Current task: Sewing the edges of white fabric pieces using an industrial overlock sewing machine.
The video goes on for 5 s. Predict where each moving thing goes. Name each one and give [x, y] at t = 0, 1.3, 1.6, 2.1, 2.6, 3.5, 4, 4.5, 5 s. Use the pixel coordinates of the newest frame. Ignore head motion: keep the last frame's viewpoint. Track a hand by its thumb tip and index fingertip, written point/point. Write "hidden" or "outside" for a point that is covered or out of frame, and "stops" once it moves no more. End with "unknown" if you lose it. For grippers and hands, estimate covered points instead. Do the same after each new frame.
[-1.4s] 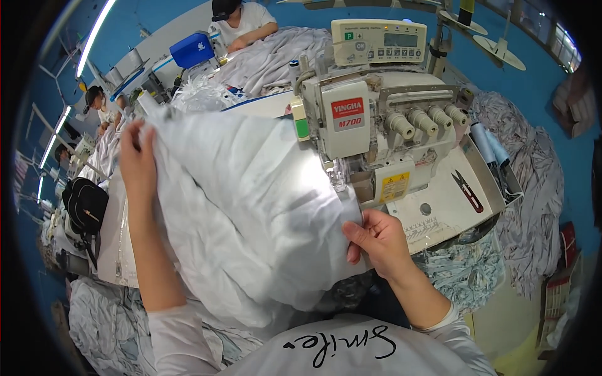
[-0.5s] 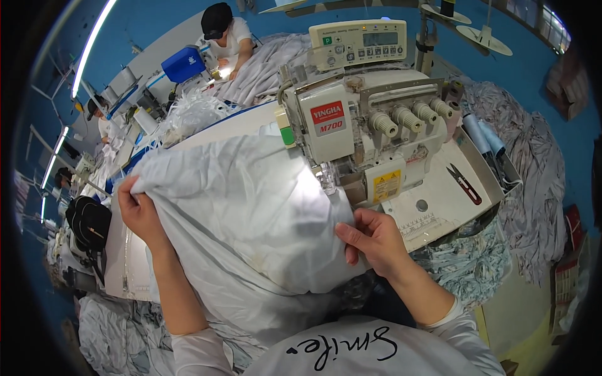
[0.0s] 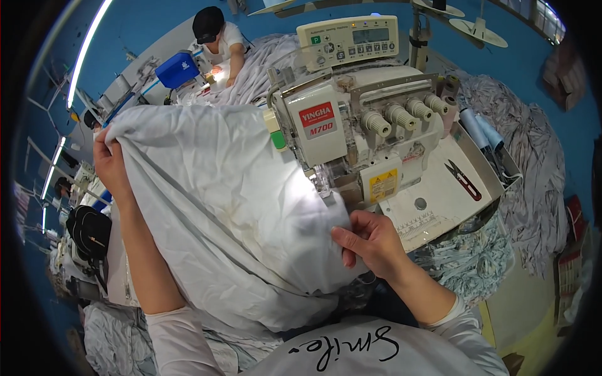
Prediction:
large white and pale blue fabric piece: [230, 207] [231, 210] [236, 212] [244, 218] [248, 218] [218, 190] [224, 194] [227, 194] [211, 197]
left hand: [115, 134]/[114, 128] [135, 106]/[140, 107] [251, 273]/[243, 261] [190, 190]/[188, 187] [171, 122]/[165, 118] [136, 55]/[134, 50] [313, 244]/[329, 233] [307, 247]/[321, 233] [285, 187]/[287, 183]
right hand: [335, 232]/[345, 242] [321, 234]/[331, 243] [335, 233]/[347, 243] [335, 230]/[346, 243] [334, 231]/[342, 240] [334, 232]/[340, 242] [387, 218]/[387, 212] [344, 241]/[334, 217] [298, 292]/[297, 280]

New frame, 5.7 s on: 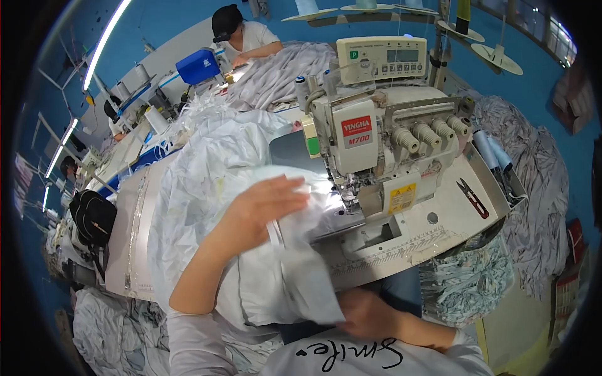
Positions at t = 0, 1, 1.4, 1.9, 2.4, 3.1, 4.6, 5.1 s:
large white and pale blue fabric piece: [226, 211] [229, 217] [233, 214] [236, 212] [268, 226] [257, 228] [180, 276] [299, 248]
left hand: [279, 216]/[302, 204] [314, 259]/[336, 232] [320, 249]/[346, 217] [316, 234]/[338, 203] [289, 156]/[298, 142] [277, 309]/[274, 304] unknown
right hand: [333, 320]/[330, 305] [364, 246]/[361, 223] [362, 248]/[362, 242] [360, 244]/[357, 246] [362, 238]/[363, 240] [351, 299]/[348, 289] [262, 303]/[258, 296] unknown

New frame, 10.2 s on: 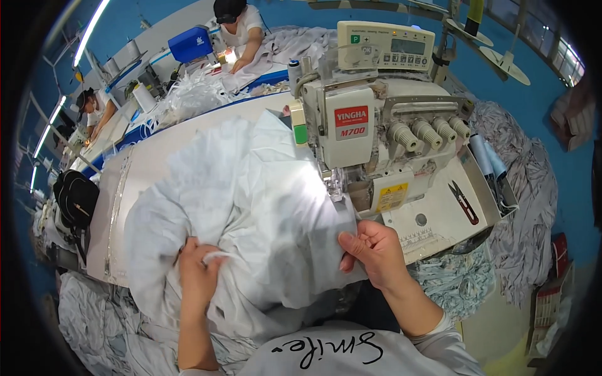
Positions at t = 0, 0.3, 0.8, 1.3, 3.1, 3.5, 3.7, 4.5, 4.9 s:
large white and pale blue fabric piece: [245, 221] [244, 227] [246, 221] [236, 212] [204, 170] [216, 164] [248, 180] [257, 229] [258, 222]
left hand: [225, 265]/[220, 247] [160, 174]/[158, 169] [226, 265]/[221, 251] [125, 95]/[121, 89] unknown
right hand: [343, 235]/[346, 246] [346, 233]/[351, 244] [345, 236]/[346, 245] [348, 234]/[346, 241] [345, 238]/[355, 249] [341, 238]/[350, 247] [347, 240]/[358, 250] [344, 235]/[350, 243] [342, 236]/[350, 244]

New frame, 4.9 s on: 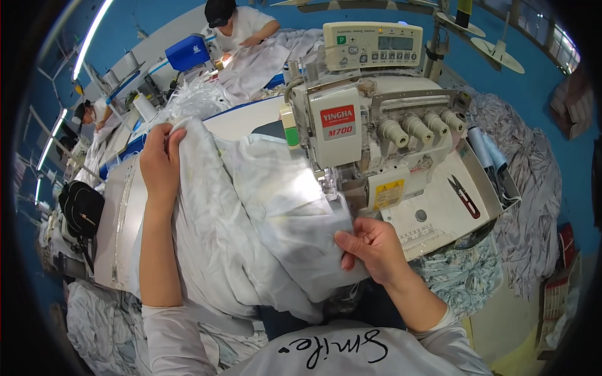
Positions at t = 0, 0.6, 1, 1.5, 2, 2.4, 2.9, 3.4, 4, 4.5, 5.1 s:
large white and pale blue fabric piece: [254, 226] [243, 203] [232, 191] [218, 164] [232, 210] [215, 206] [227, 199] [223, 197] [190, 215] [175, 218] [182, 221]
red and black thread snips: [464, 197] [464, 197] [464, 197] [464, 197] [464, 197] [464, 197] [464, 197] [464, 197] [457, 189] [410, 189] [323, 188]
left hand: [179, 130]/[171, 130] [179, 63]/[169, 63] [172, 45]/[163, 46] [137, 17]/[130, 23] [249, 150]/[240, 118] [322, 244]/[338, 230] [311, 252]/[321, 245] [307, 239]/[325, 225] [266, 191]/[279, 178] [272, 197]/[262, 185] [268, 212]/[268, 196]
right hand: [338, 236]/[347, 244] [336, 238]/[354, 247] [338, 238]/[356, 247] [338, 235]/[353, 248] [345, 232]/[349, 240] [352, 241]/[350, 244] [348, 240]/[349, 245] [337, 242]/[340, 224] [452, 203]/[464, 186] [433, 210]/[430, 200] [327, 207]/[337, 204]

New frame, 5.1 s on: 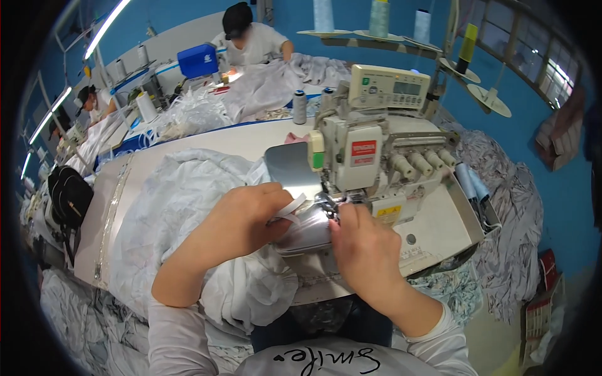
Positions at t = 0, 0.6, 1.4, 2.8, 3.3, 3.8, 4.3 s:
large white and pale blue fabric piece: [198, 226] [206, 229] [187, 256] [316, 304] [204, 334] [210, 317] hidden
red and black thread snips: [331, 209] [443, 222] [438, 209] hidden hidden hidden hidden
left hand: [284, 226]/[287, 210] [180, 175]/[186, 159] [183, 232]/[161, 203] [241, 314]/[249, 311] outside [263, 375]/[219, 338] unknown
right hand: [337, 225]/[347, 222] [443, 226]/[451, 226] [439, 161]/[440, 151] [318, 240]/[313, 220] [248, 264]/[238, 247] [197, 299]/[181, 283] [175, 366]/[160, 356]

